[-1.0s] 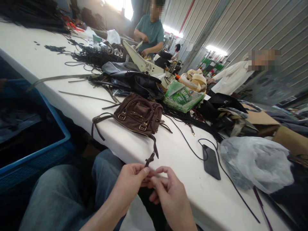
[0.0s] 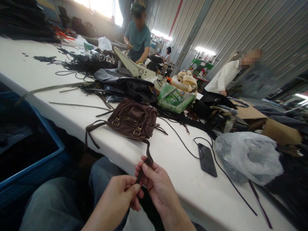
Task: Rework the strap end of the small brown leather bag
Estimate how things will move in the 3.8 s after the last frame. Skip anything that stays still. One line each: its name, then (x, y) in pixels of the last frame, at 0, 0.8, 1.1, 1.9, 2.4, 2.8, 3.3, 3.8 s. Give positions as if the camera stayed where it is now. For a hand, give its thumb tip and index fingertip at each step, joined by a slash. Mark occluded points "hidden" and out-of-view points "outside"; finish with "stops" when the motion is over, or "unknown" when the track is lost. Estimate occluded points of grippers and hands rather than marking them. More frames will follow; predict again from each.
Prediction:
left hand: (146, 183)/(143, 194) (147, 180)/(143, 200) (143, 182)/(140, 202) (145, 188)/(143, 209) (143, 191)/(141, 211) (137, 201)/(138, 213) (138, 196)/(137, 217) (140, 193)/(140, 215)
right hand: (143, 165)/(142, 158) (143, 169)/(139, 160) (146, 158)/(141, 157) (146, 162)/(142, 159) (143, 170)/(141, 164) (141, 170)/(139, 166) (145, 166)/(139, 164) (146, 168)/(141, 159)

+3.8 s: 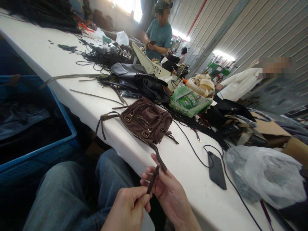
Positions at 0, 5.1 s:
right hand: (158, 168)/(152, 158) (154, 168)/(148, 169)

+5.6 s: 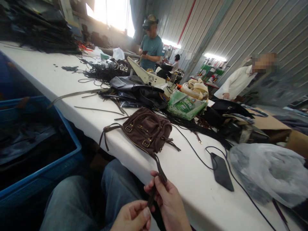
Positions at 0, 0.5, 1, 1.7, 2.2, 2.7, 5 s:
small brown leather bag: (148, 130) (149, 132) (148, 131) (147, 134) (146, 132) (149, 129) (149, 119)
right hand: (157, 177)/(152, 174) (158, 178)/(152, 177) (165, 164)/(163, 164) (158, 163)/(155, 160) (165, 175)/(163, 171) (178, 158)/(178, 160) unknown

